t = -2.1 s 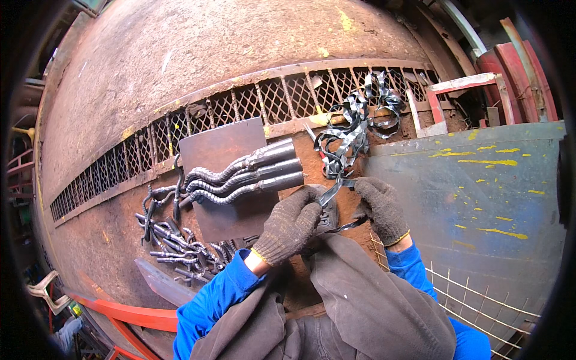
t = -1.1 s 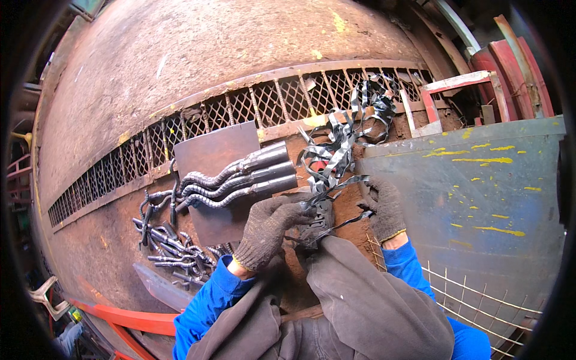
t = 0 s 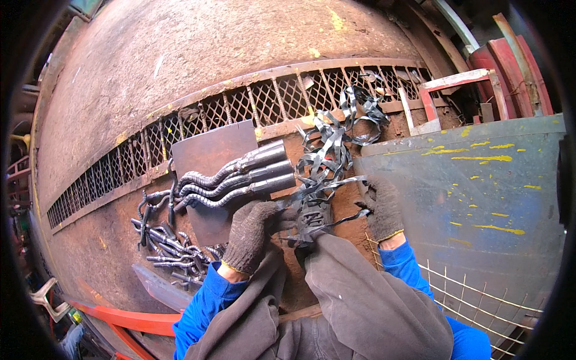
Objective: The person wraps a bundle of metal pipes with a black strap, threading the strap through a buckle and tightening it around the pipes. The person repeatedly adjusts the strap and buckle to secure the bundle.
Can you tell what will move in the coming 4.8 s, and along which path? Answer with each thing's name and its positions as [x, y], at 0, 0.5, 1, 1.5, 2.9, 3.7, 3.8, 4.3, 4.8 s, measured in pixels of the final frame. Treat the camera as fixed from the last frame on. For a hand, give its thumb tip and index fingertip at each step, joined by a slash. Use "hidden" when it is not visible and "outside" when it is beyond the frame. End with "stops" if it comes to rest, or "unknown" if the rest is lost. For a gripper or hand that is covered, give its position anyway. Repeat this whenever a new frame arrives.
tangled bunch of black plastic strap: [329, 153] [332, 156] [334, 160] [327, 162] [310, 169] [310, 171] [309, 173] [312, 172] [305, 181]
left hand: [270, 211]/[275, 209] [261, 210]/[266, 206] [253, 209]/[260, 212] [230, 221]/[235, 223] [201, 247]/[193, 248] [255, 246]/[257, 222] [275, 245]/[272, 216] [302, 238]/[285, 196] [273, 225]/[277, 222]
right hand: [355, 201]/[362, 182] [385, 185]/[391, 172] [397, 182]/[402, 169] [440, 177]/[443, 162] [327, 211]/[326, 197] [299, 209]/[295, 192] [308, 216]/[301, 199] [316, 224]/[313, 229] [338, 190]/[333, 193]

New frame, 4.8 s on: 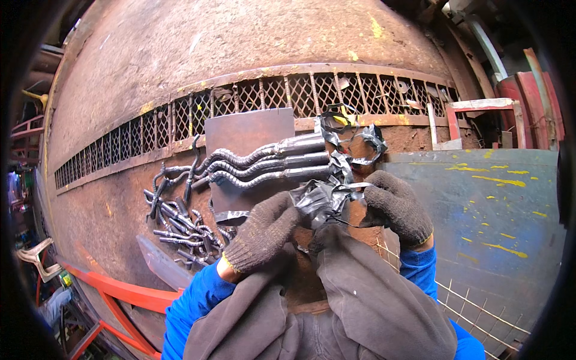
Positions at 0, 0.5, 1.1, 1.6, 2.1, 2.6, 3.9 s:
tangled bunch of black plastic strap: [337, 175] [337, 175] [348, 158] [347, 154] [353, 156] [363, 150] [324, 138]
left hand: [299, 214]/[302, 212] [282, 223]/[283, 213] [165, 211]/[169, 210] [98, 256]/[102, 255] [125, 264]/[121, 264] [135, 291]/[133, 293] [227, 231]/[226, 227]
right hand: [367, 189]/[361, 192] [350, 208]/[350, 209] [410, 164]/[410, 169] [413, 152]/[416, 160] [430, 61]/[435, 61] [455, 61]/[456, 61] [298, 207]/[293, 198]

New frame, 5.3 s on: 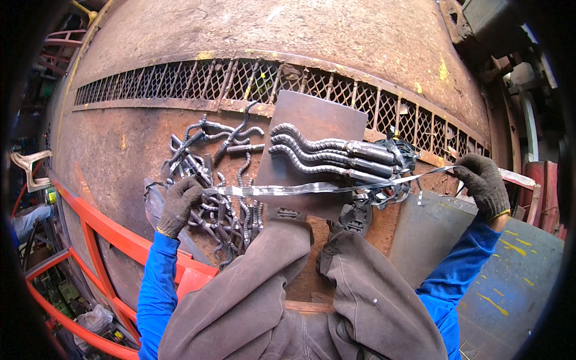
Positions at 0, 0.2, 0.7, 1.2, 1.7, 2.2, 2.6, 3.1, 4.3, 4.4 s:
left hand: [199, 189]/[199, 195] [195, 195]/[194, 201] [168, 202]/[170, 205] [161, 198]/[164, 200] [161, 191]/[164, 196] [138, 190]/[134, 198] [178, 171]/[170, 166] [259, 219]/[256, 202] [297, 183]/[290, 138] [291, 182]/[281, 138]
right hand: [458, 170]/[458, 171] [464, 171]/[465, 173] [489, 159]/[491, 161] [518, 141]/[517, 136] [538, 141]/[533, 141] [532, 129]/[536, 128] [464, 149]/[467, 138] [336, 227]/[333, 200] [540, 124]/[539, 121] [541, 117]/[540, 116]

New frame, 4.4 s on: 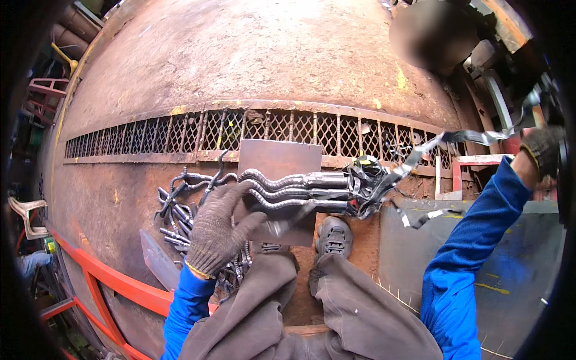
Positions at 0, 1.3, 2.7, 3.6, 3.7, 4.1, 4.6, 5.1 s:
tangled bunch of black plastic strap: [371, 184] [383, 183] stops
single strip of black plastic strap: hidden [318, 233] [321, 200] [332, 222] [334, 215] [340, 220] [342, 223] [329, 193]
left hand: [261, 218]/[248, 183] [259, 250]/[266, 253] [309, 254]/[316, 248] [326, 239]/[335, 222] [331, 230]/[342, 208] [329, 206]/[338, 177] [339, 216]/[343, 175] [334, 192]/[326, 158]
right hand: [499, 93]/[499, 92] [347, 231]/[331, 211] [326, 152]/[324, 149] [326, 239]/[328, 229] [335, 240]/[339, 231] [347, 234]/[349, 223] [343, 241]/[349, 228] [336, 226]/[341, 208]

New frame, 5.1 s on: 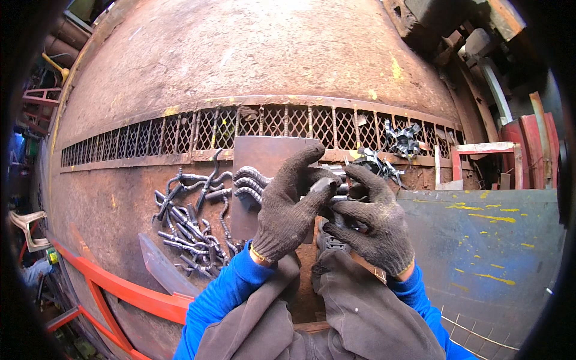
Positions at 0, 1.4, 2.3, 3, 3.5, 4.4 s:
single strip of black plastic strap: [324, 189] [362, 176] [330, 117] [310, 173] [313, 178] [319, 178]
left hand: [329, 187]/[319, 152] [357, 198]/[340, 184] [318, 187]/[312, 176] [318, 186]/[319, 178] [327, 190]/[325, 178] [304, 167]/[320, 160]
right hand: [334, 222]/[338, 203] [403, 173]/[407, 156] [381, 216]/[383, 196] [381, 189]/[400, 168] [363, 194]/[349, 191] [392, 183]/[375, 162]

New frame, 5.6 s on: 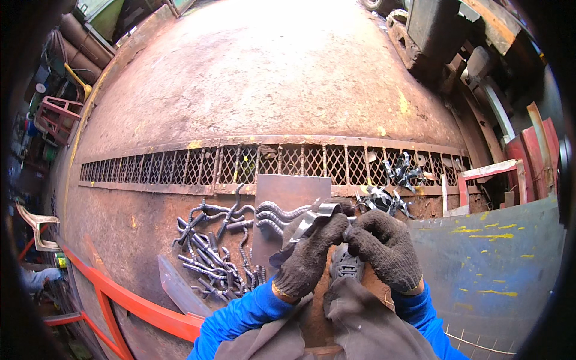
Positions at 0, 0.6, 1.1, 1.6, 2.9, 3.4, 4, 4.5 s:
single strip of black plastic strap: [317, 214] [314, 217] [300, 217] [312, 191] [356, 211] [365, 221] [364, 202] [361, 218]
left hand: [335, 226]/[343, 209] [290, 198]/[298, 194] [243, 188]/[252, 181] [319, 213]/[329, 217] [350, 252]/[351, 241] [360, 253]/[358, 251] [355, 249]/[354, 247] [352, 249]/[351, 240]
right hand: [352, 234]/[351, 232] [364, 253]/[363, 252] [389, 263]/[390, 261] [405, 234]/[403, 216] [355, 232]/[357, 229] [369, 221]/[355, 228] [358, 231]/[352, 228] [355, 227]/[357, 231]

